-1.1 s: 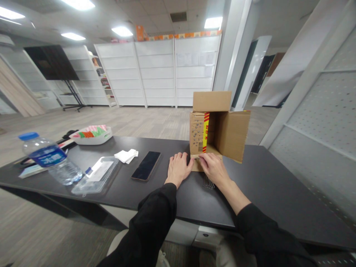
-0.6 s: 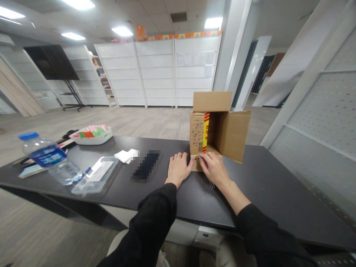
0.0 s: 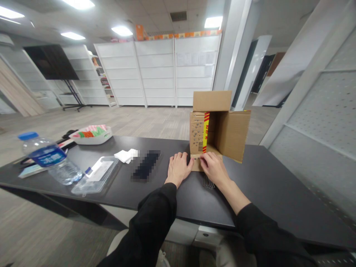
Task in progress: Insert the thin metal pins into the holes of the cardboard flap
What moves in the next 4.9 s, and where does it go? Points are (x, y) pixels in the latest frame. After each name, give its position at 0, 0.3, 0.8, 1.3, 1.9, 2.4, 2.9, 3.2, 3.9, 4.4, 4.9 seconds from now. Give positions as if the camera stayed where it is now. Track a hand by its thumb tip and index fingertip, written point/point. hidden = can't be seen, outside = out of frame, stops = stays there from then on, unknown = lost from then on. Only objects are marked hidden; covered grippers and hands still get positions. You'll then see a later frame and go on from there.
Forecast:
right hand: (202, 159)/(200, 161) (202, 161)/(201, 162) (204, 168)/(203, 169) (205, 174)/(204, 174) (204, 176)/(203, 177) (204, 175)/(205, 177) (204, 176)/(204, 177) (204, 177)/(203, 177) (202, 179)/(202, 178) (199, 183)/(199, 178) (196, 185)/(197, 179)

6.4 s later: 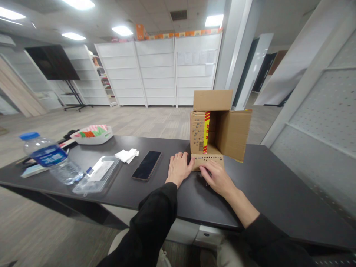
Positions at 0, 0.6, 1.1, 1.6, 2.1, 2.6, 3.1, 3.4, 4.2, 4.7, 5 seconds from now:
thin metal pin: (200, 167) (203, 155) (202, 155) (202, 156) (202, 158) hidden hidden hidden hidden hidden hidden
right hand: (202, 168)/(199, 171) (209, 157)/(205, 156) (206, 158)/(203, 157) (206, 159)/(203, 158) (206, 161)/(203, 161) (211, 172)/(205, 167) (206, 176)/(203, 171) (204, 178)/(203, 177) (197, 184)/(197, 178) (197, 183)/(198, 179) (199, 177)/(199, 178)

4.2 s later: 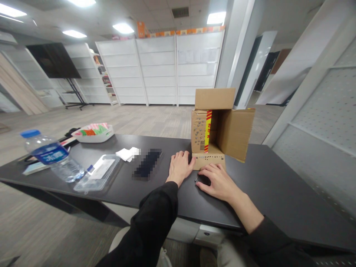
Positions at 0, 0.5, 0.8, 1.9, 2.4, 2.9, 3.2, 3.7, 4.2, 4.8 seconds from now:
thin metal pin: (197, 179) (197, 179) (198, 175) (206, 154) (205, 154) (205, 155) (205, 157) (205, 158) hidden hidden
right hand: (197, 183)/(198, 177) (198, 182)/(199, 179) (200, 176)/(200, 177) (211, 157)/(208, 156) (209, 157)/(207, 157) (209, 158)/(206, 157) (208, 159)/(206, 160) (209, 162)/(206, 162) (211, 175)/(204, 167) (208, 177)/(206, 177)

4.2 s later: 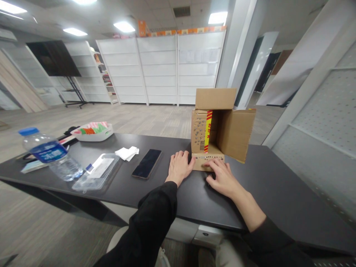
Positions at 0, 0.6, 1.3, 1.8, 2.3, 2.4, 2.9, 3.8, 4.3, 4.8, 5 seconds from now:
thin metal pin: hidden hidden (201, 179) (199, 179) (201, 172) (202, 169) (208, 156) stops
right hand: (211, 176)/(204, 168) (208, 178)/(206, 177) (205, 179)/(203, 178) (200, 183)/(200, 178) (203, 173)/(202, 175) (204, 170)/(203, 175) (213, 156)/(210, 158) (209, 157)/(207, 157) stops

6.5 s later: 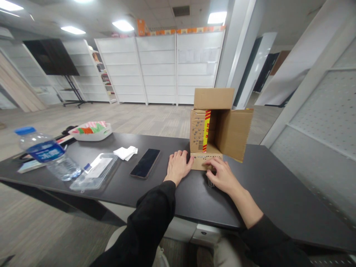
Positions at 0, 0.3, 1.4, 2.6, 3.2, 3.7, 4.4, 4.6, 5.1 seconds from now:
thin metal pin: hidden hidden (202, 178) (201, 171) (208, 154) (208, 151) (206, 152) (206, 153) (205, 156)
right hand: (210, 171)/(204, 166) (209, 176)/(202, 169) (203, 178)/(202, 178) (202, 173)/(203, 176) (212, 154)/(210, 158) (212, 150)/(210, 153) (209, 152)/(207, 154) (208, 153)/(207, 156) (208, 155)/(207, 157)

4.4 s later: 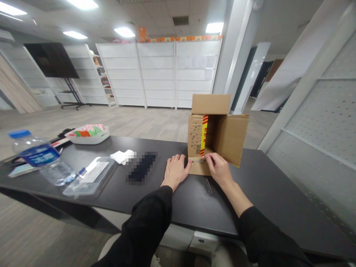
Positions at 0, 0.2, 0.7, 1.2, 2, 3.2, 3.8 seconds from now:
right hand: (207, 157)/(204, 159) (206, 158)/(204, 160) (205, 159)/(205, 161) (212, 164)/(208, 163) (210, 165)/(205, 163) (213, 190)/(206, 181) (210, 191)/(204, 180)

